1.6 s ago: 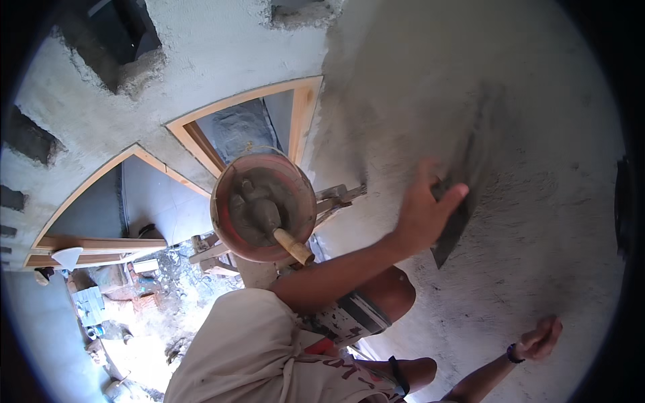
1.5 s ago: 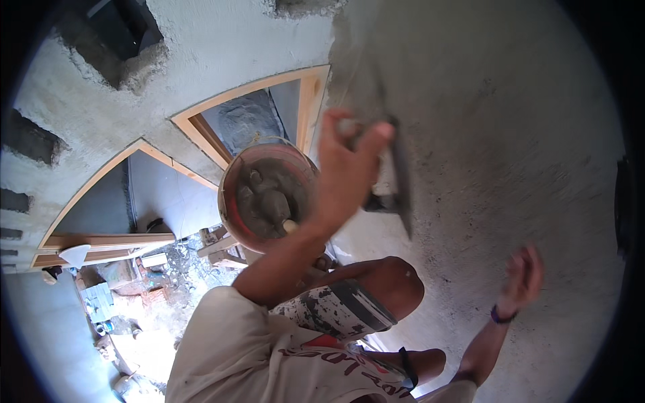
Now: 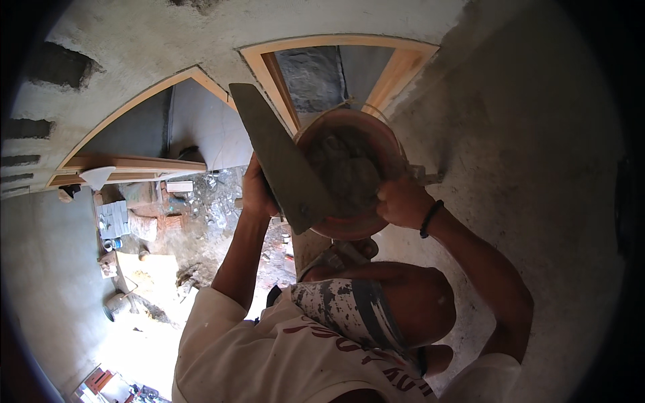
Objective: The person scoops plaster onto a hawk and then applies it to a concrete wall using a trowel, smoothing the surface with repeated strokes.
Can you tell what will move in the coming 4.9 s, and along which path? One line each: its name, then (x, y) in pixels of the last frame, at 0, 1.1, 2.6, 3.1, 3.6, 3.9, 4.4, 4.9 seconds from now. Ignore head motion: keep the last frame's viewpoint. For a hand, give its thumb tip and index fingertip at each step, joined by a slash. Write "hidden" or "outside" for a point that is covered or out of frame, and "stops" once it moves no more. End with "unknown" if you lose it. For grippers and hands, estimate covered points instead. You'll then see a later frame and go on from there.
rectangular steel finishing trowel: (282, 161) (277, 174) (327, 164) (337, 165) (455, 191) (444, 193) (441, 183) (484, 175)
wooden-handled scooping trowel: (368, 188) (382, 188) (413, 143) (382, 169) (361, 187) stops
left hand: (256, 150)/(279, 142) (256, 176)/(278, 166) (307, 168)/(335, 158) (324, 165)/(352, 161) (441, 177)/(462, 180) (435, 181)/(450, 183) (432, 165)/(442, 169) (484, 159)/(478, 175)
right hand: (382, 208)/(388, 205) (410, 222)/(398, 199) (446, 201)/(437, 166) (399, 202)/(395, 180) (550, 374)/(563, 367) (539, 393)/(547, 394) (535, 395)/(544, 398) outside

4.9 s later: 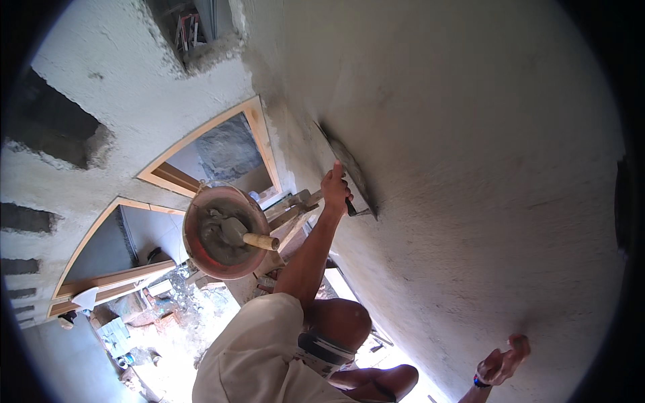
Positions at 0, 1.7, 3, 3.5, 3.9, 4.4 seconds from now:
rectangular steel finishing trowel: (346, 173) (331, 201) hidden (329, 162) (315, 171) (334, 134)
left hand: (337, 161)/(342, 176) (327, 191)/(333, 202) unknown

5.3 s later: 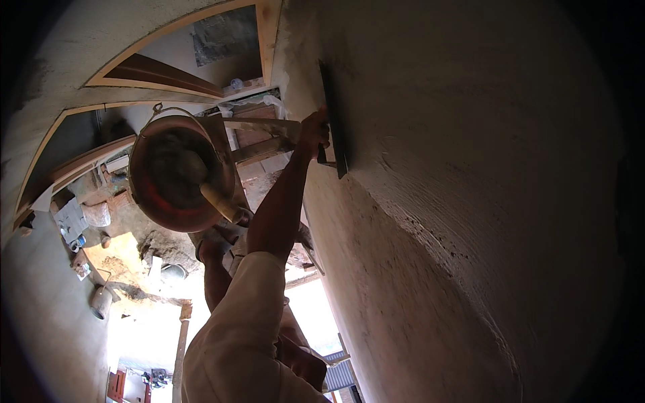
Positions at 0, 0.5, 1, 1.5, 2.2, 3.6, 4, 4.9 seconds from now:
rectangular steel finishing trowel: (334, 121) (485, 103) hidden (341, 174) hidden hidden hidden (400, 165)
left hand: (324, 105)/(329, 119) (493, 86)/(453, 118) unknown

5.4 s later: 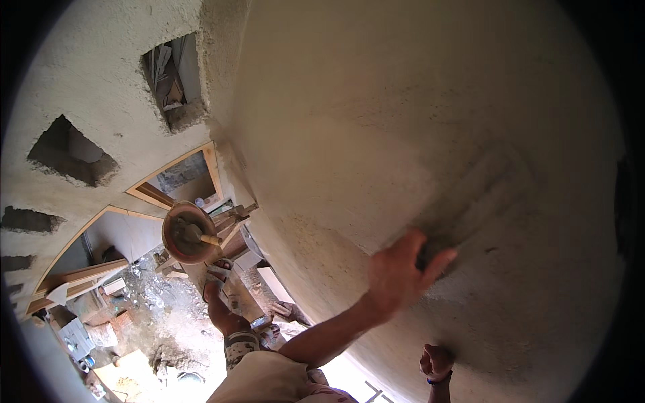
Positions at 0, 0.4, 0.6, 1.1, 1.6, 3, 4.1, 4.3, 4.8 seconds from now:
rectangular steel finishing trowel: (466, 212) (414, 289) (285, 181) (532, 185) (321, 142) (526, 312) (538, 328) (490, 322) (586, 157)
left hand: (448, 255)/(418, 246) (405, 300)/(400, 294) (267, 173)/(286, 184) (519, 233)/(478, 220) (313, 135)/(310, 157) (513, 333)/(493, 327) (519, 355)/(505, 342) (484, 324)/(466, 312) (587, 162)/(552, 153)
right hand: (424, 353)/(426, 345) (426, 351)/(428, 344) (425, 349)/(425, 344) (423, 351)/(423, 343) (420, 349)/(421, 343) (424, 358)/(425, 354) (426, 364)/(426, 360) (431, 364)/(431, 360) (426, 363)/(424, 358)

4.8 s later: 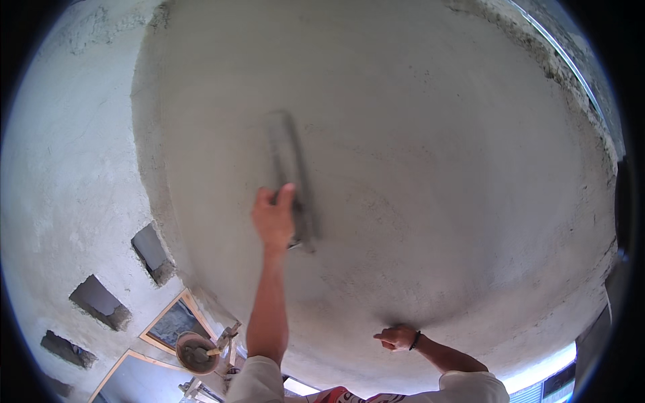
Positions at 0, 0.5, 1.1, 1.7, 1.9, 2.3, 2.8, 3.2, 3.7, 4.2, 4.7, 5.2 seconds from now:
rectangular steel finishing trowel: (292, 181) (421, 284) (377, 214) (300, 239) (353, 247) (294, 318) (249, 331) (249, 303) (328, 312) (185, 334) (173, 361) (179, 367)
wooden-handled scooping trowel: (208, 353) (208, 353) (208, 353) (208, 353) (208, 353) (208, 353) (208, 353) (208, 353) (208, 353) (208, 353) (202, 350) (195, 339)
left hand: (284, 188)/(272, 201) (421, 298)/(400, 295) (378, 238)/(368, 230) (315, 263)/(295, 261) (361, 264)/(343, 264) (296, 325)/(289, 327) (244, 328)/(248, 334) (247, 303)/(250, 311) (326, 320)/(321, 321) (181, 333)/(187, 336) (165, 362)/(170, 358) (172, 370)/(176, 364)
right hand: (382, 341)/(375, 337) (380, 338)/(373, 334) (381, 343)/(375, 339) (385, 337)/(378, 333) (384, 336)/(374, 334) (391, 333)/(381, 330) (372, 331)/(380, 324) (379, 331)/(384, 326) (367, 331)/(374, 325) (266, 349)/(261, 342) (214, 355)/(212, 349) (205, 340)/(206, 340)

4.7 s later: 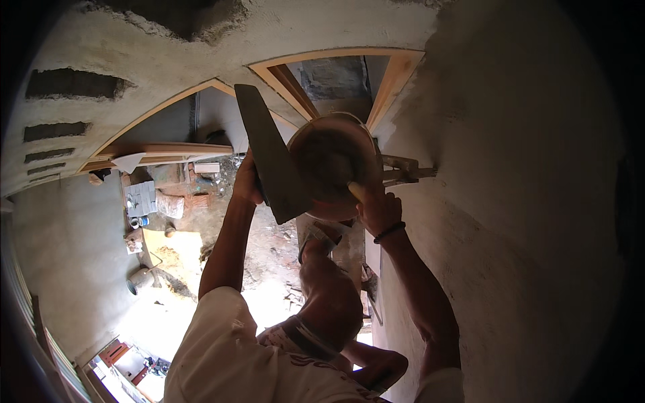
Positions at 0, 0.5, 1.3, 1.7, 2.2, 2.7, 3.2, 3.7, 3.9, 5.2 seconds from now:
rectangular steel finishing trowel: (271, 154) (278, 164) (283, 167) (278, 174) (292, 161) (340, 143) (345, 147) (327, 142) (336, 139) (437, 146)
wooden-handled scooping trowel: (350, 183) (365, 160) (350, 178) (352, 183) (380, 167) (376, 148) (397, 120) (380, 182) (384, 208) (350, 167)
left hand: (253, 146)/(273, 144) (258, 162)/(278, 156) (263, 165)/(283, 158) (258, 171)/(277, 163) (273, 166)/(297, 154) (322, 142)/(351, 128) (337, 145)/(352, 136) (317, 140)/(339, 136) (327, 134)/(349, 132) (425, 138)/(437, 139)
right hand: (360, 205)/(368, 191) (378, 174)/(380, 174) (361, 194)/(362, 183) (367, 202)/(363, 195) (397, 206)/(396, 186) (386, 205)/(396, 173) (407, 198)/(418, 167) (376, 204)/(376, 191) (383, 198)/(388, 184) outside

